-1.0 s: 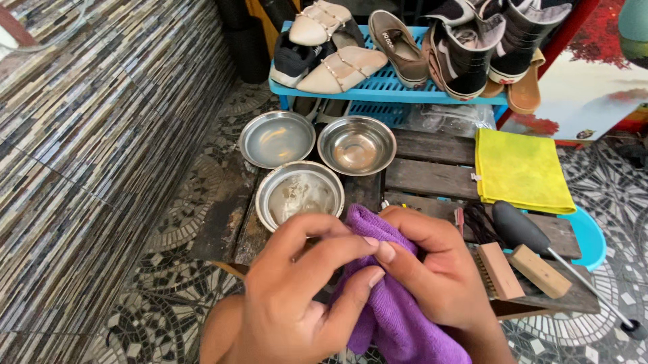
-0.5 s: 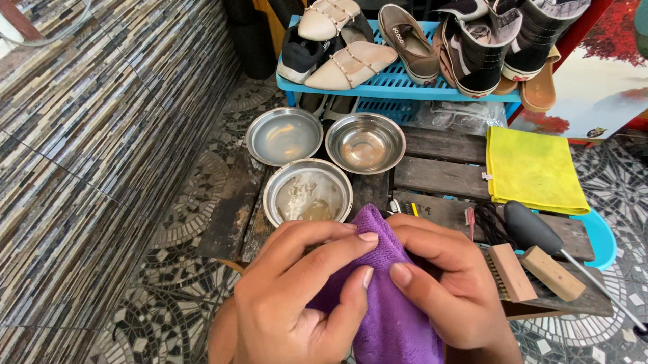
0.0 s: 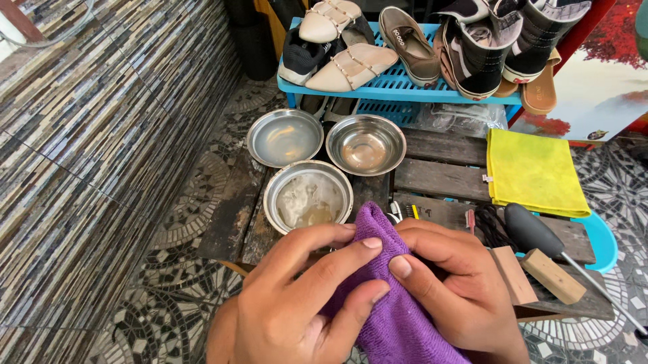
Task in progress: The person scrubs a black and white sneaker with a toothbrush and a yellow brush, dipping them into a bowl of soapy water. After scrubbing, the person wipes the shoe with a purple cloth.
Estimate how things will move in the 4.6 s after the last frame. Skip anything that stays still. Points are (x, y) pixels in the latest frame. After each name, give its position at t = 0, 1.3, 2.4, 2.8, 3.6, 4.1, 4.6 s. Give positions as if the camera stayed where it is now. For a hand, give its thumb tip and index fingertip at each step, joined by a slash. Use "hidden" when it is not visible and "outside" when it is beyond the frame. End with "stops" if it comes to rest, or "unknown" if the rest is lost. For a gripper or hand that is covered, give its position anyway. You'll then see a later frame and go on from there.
purple cloth: (390, 298) (390, 288) (392, 245) (341, 249) (294, 270) (361, 303) (381, 302)
left hand: (380, 276)/(377, 240) (367, 259)/(373, 224) (329, 231)/(339, 197) (303, 207)/(319, 185) (144, 280)/(135, 191) (181, 268)/(176, 215) (205, 270)/(193, 215)
right hand: (392, 259)/(374, 264) (390, 244)/(372, 238) (453, 208)/(464, 188) (406, 207)/(387, 175) (500, 260)/(471, 235) (586, 249)/(567, 237) (592, 251)/(609, 228)

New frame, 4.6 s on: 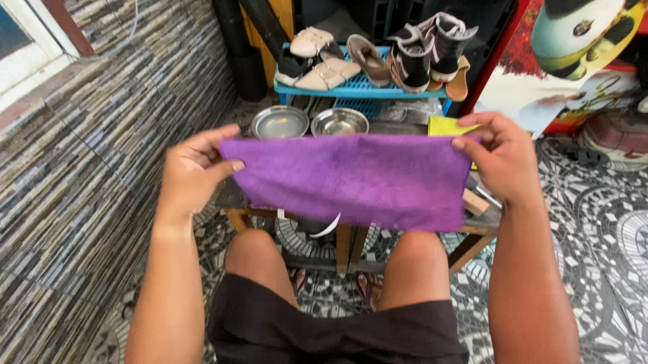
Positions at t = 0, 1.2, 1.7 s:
purple cloth: (346, 180) (333, 171) (331, 159)
left hand: (241, 163)/(235, 130) (230, 141)/(238, 132) (231, 124)/(233, 126)
right hand: (458, 142)/(462, 127) (436, 144)/(433, 142) (434, 138)/(439, 123)

